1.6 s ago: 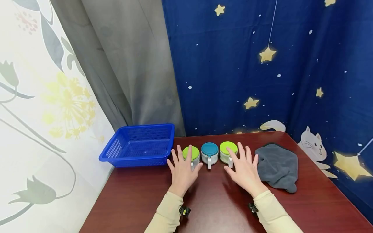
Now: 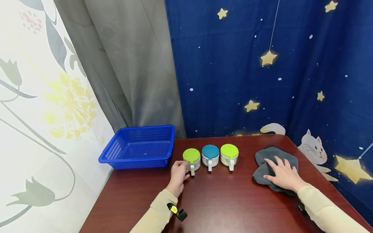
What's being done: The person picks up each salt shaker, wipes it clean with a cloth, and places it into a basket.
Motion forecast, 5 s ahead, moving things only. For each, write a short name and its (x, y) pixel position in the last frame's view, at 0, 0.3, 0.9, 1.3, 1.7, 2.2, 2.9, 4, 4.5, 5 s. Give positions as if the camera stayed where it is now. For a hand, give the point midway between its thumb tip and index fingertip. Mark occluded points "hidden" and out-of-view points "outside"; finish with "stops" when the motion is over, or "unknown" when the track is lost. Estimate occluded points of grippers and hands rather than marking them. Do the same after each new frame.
salt shaker with green lid: (192, 159) (192, 159) (192, 159) (192, 158) (194, 160) (198, 162) (198, 158) (194, 158) (200, 161) (194, 158)
dark gray cloth: (276, 167) (276, 167) (276, 167) (276, 166) (276, 167) (273, 168) (262, 171) (243, 161) (219, 155) (210, 156)
left hand: (184, 163) (185, 164) (191, 165) (192, 166) (191, 164) (187, 164) (186, 162) (183, 162) (190, 163) (189, 162)
right hand: (262, 169) (262, 171) (261, 171) (262, 171) (262, 171) (261, 175) (256, 184) (241, 161) (214, 160) (203, 171)

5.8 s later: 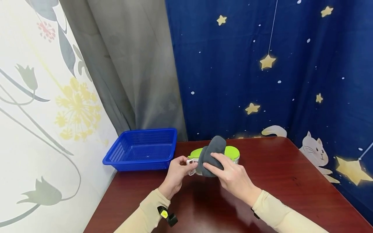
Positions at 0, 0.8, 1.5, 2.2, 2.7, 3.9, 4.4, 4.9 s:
salt shaker with green lid: (196, 159) (195, 158) (201, 163) (198, 162) (196, 159) (197, 162) (201, 164) (204, 171)
dark gray cloth: (211, 156) (217, 160) (221, 156) (212, 155) (212, 153) (214, 160) (216, 160) (214, 152)
left hand: (191, 164) (183, 162) (190, 167) (187, 166) (184, 165) (183, 166) (186, 167) (188, 173)
right hand: (207, 169) (214, 169) (219, 159) (207, 163) (206, 167) (212, 165) (219, 166) (221, 159)

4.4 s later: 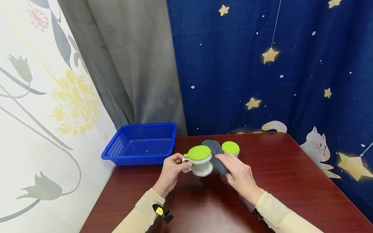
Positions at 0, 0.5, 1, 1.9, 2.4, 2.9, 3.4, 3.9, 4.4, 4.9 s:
salt shaker with green lid: (201, 161) (204, 167) (201, 167) (202, 177) (199, 165) (198, 159) (200, 159) (199, 159) (195, 159) (201, 162)
dark gray cloth: (216, 156) (214, 148) (216, 164) (204, 156) (219, 169) (217, 169) (219, 167) (221, 151) (206, 148) (211, 149)
left hand: (185, 163) (188, 169) (185, 168) (186, 175) (183, 167) (185, 163) (189, 166) (190, 166) (193, 168) (193, 171)
right hand: (219, 163) (221, 155) (217, 166) (212, 161) (215, 167) (215, 167) (214, 164) (219, 151) (202, 161) (209, 157)

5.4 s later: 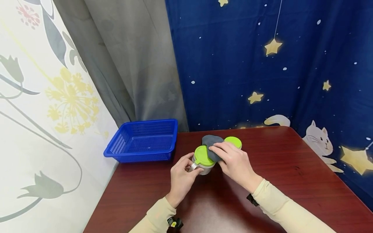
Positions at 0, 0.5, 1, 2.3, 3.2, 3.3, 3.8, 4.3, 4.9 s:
salt shaker with green lid: (203, 160) (201, 161) (206, 161) (206, 164) (209, 172) (208, 171) (196, 159) (187, 140) (163, 123)
dark gray cloth: (213, 147) (209, 147) (213, 147) (209, 148) (201, 152) (201, 153) (204, 146) (213, 146) (224, 147)
left hand: (196, 169) (197, 169) (197, 171) (197, 173) (201, 176) (201, 174) (190, 162) (178, 144) (155, 127)
right hand: (211, 153) (204, 159) (210, 153) (207, 152) (200, 156) (200, 155) (204, 158) (216, 150) (231, 149)

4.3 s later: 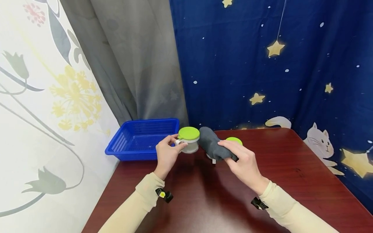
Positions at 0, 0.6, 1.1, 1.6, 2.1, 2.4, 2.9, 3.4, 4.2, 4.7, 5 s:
salt shaker with green lid: (189, 139) (165, 122) (152, 118) (141, 123) (138, 129) (140, 129) (139, 134) (140, 135) stops
dark gray cloth: (215, 146) (226, 147) (231, 149) (235, 151) (240, 151) (241, 152) (241, 151) (240, 152) (241, 152) (245, 147) (246, 146)
left hand: (179, 143) (157, 126) (143, 121) (132, 125) (130, 131) (131, 131) (131, 134) (128, 139) (145, 126) (174, 122) (187, 134)
right hand: (217, 150) (233, 149) (238, 150) (242, 153) (247, 153) (248, 154) (249, 154) (248, 155) (249, 155) (253, 153) (252, 153)

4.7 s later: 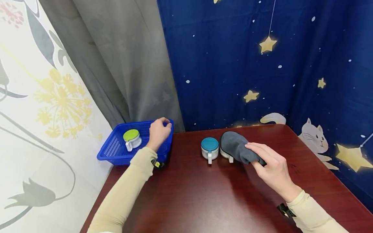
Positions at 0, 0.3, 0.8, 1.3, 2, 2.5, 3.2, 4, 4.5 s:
salt shaker with teal lid: (210, 148) (210, 148) (210, 148) (210, 149) (211, 150) (211, 150) (211, 152) (210, 156) (206, 160)
dark gray cloth: (238, 147) (239, 146) (239, 148) (236, 150) (236, 152) (233, 149) (223, 154) (221, 163) (220, 158)
left hand: (166, 123) (181, 135) (199, 151) (209, 156) (205, 155) (203, 154) (206, 158) (205, 163) (202, 163)
right hand: (246, 152) (246, 153) (246, 155) (243, 156) (244, 157) (237, 156) (213, 162) (214, 165) (214, 158)

